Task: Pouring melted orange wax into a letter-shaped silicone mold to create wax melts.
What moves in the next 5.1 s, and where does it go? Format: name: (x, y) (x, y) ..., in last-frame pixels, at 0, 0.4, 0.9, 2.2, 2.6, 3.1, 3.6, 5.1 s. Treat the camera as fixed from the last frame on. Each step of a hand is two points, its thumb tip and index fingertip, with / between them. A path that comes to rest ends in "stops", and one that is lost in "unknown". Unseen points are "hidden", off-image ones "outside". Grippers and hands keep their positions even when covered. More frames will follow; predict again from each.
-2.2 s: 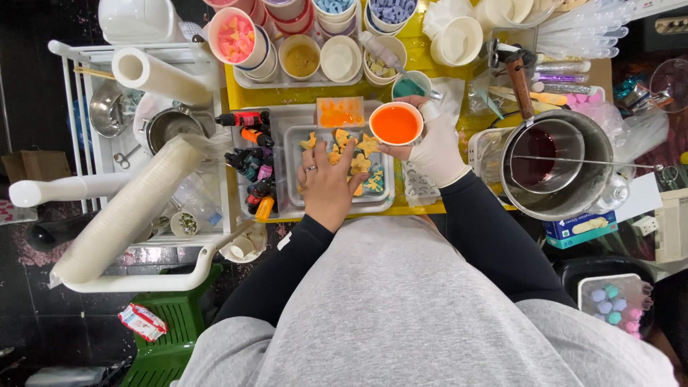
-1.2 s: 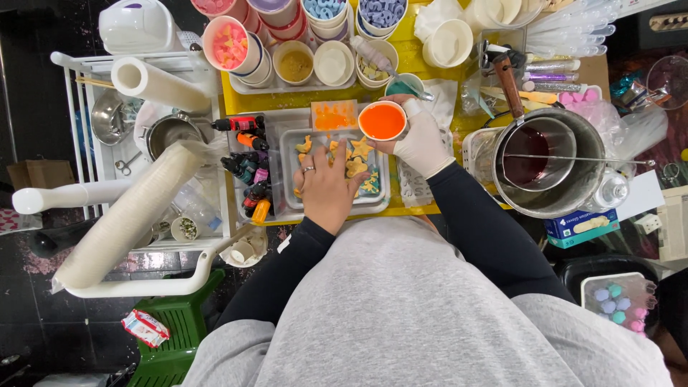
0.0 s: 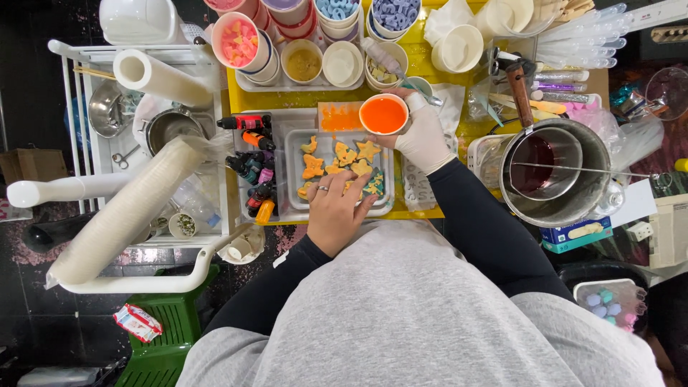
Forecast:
paper cup of orange wax: (384, 115) (415, 125) (447, 189) (533, 195) (532, 196) (533, 194) (540, 190) (562, 222)
white silicone letter mold: (419, 183) (419, 183) (419, 183) (428, 160) (429, 165) (422, 170) (398, 181) (448, 175)
left hand: (374, 197)/(367, 175) (377, 199)/(373, 180) (394, 197)/(394, 181) (429, 181)/(406, 141) (430, 167)/(413, 145) (422, 164)/(416, 173) (349, 164)/(405, 165) (391, 158)/(457, 146)
right hand: (369, 139)/(386, 94) (395, 151)/(421, 102) (429, 217)/(450, 165) (512, 230)/(532, 164) (510, 231)/(527, 165) (513, 229)/(530, 162) (519, 224)/(538, 158) (540, 257)/(555, 193)

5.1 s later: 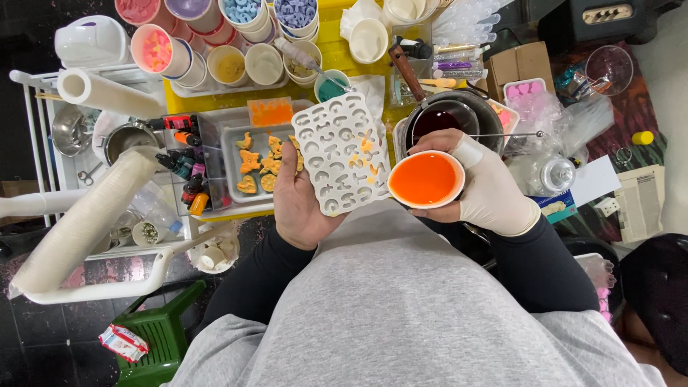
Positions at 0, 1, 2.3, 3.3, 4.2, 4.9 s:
paper cup of orange wax: (426, 180) (422, 178) (426, 157) (397, 164) (396, 160) (397, 153)
white silicone letter mold: (341, 154) (342, 152) (362, 159) (364, 173) stops
left hand: (284, 142)/(340, 125) (281, 141)/(344, 125) (314, 144)/(359, 133) (305, 151)/(366, 147) stops
right hand: (413, 214)/(416, 154) (414, 210)/(412, 150) (413, 198)/(411, 130) (394, 198)/(380, 140) (394, 197)/(378, 139) (393, 189)/(381, 127)

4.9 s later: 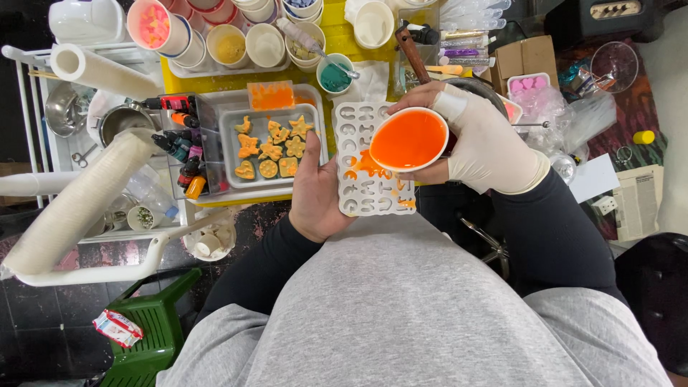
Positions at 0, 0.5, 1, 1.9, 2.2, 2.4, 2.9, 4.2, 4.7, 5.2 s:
paper cup of orange wax: (410, 140) (408, 131) (413, 131) (416, 132) (417, 131) (418, 131) (423, 131) (421, 152) (419, 148) (417, 142)
white silicone letter mold: (374, 159) (373, 161) (375, 151) (378, 144) (378, 143) (378, 142) (379, 141) (377, 138) (379, 135) (378, 133)
left hand: (309, 135)/(375, 133) (310, 137)/(374, 135) (315, 129)/(379, 125) (319, 123)/(382, 120) (318, 122)/(381, 118) (318, 122)/(381, 118) (317, 123)/(380, 120) (312, 122)/(377, 114) (314, 116)/(381, 110) (314, 116)/(380, 110)
right hand: (404, 178)/(394, 112) (402, 169)/(393, 107) (403, 169)/(400, 103) (404, 171)/(405, 101) (406, 171)/(406, 101) (406, 169)/(408, 101) (409, 171)/(413, 101) (409, 188)/(409, 125) (410, 184)/(406, 120) (407, 181)/(402, 113)

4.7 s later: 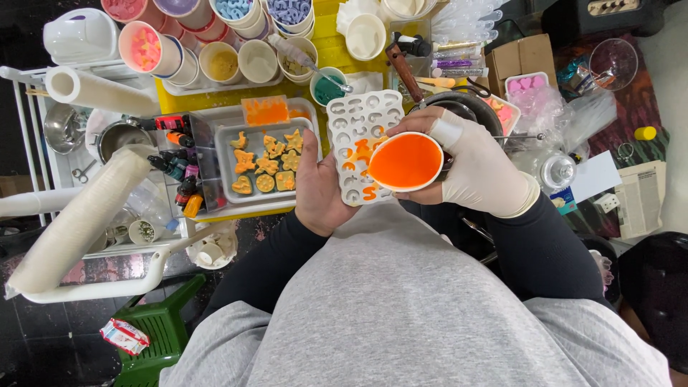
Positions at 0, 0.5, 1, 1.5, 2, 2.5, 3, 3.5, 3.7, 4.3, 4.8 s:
paper cup of orange wax: (406, 162) (403, 157) (384, 149) (371, 156) (372, 161) (374, 165) (375, 162) (380, 154) (382, 142) (380, 139) (385, 136)
white silicone letter mold: (369, 147) (368, 145) (356, 146) (354, 161) (358, 172) (360, 170) (361, 168) (360, 167) (358, 166) (354, 163) (354, 160)
left hand: (304, 131)/(370, 123) (304, 131)/(369, 123) (313, 136)/(351, 122) (300, 143)/(351, 133) (293, 150)/(355, 145) (294, 149)/(355, 144) (293, 147)/(356, 142) (292, 146)/(355, 141) (293, 146)/(354, 140) stops
right hand: (399, 198)/(392, 136) (396, 195)/(388, 130) (378, 191)/(373, 121) (373, 194)/(351, 130) (379, 189)/(350, 139) (381, 194)/(350, 148) (384, 191)/(352, 145) (391, 188)/(358, 134) (390, 182)/(361, 120) (385, 180)/(361, 114) (384, 181)/(367, 112)

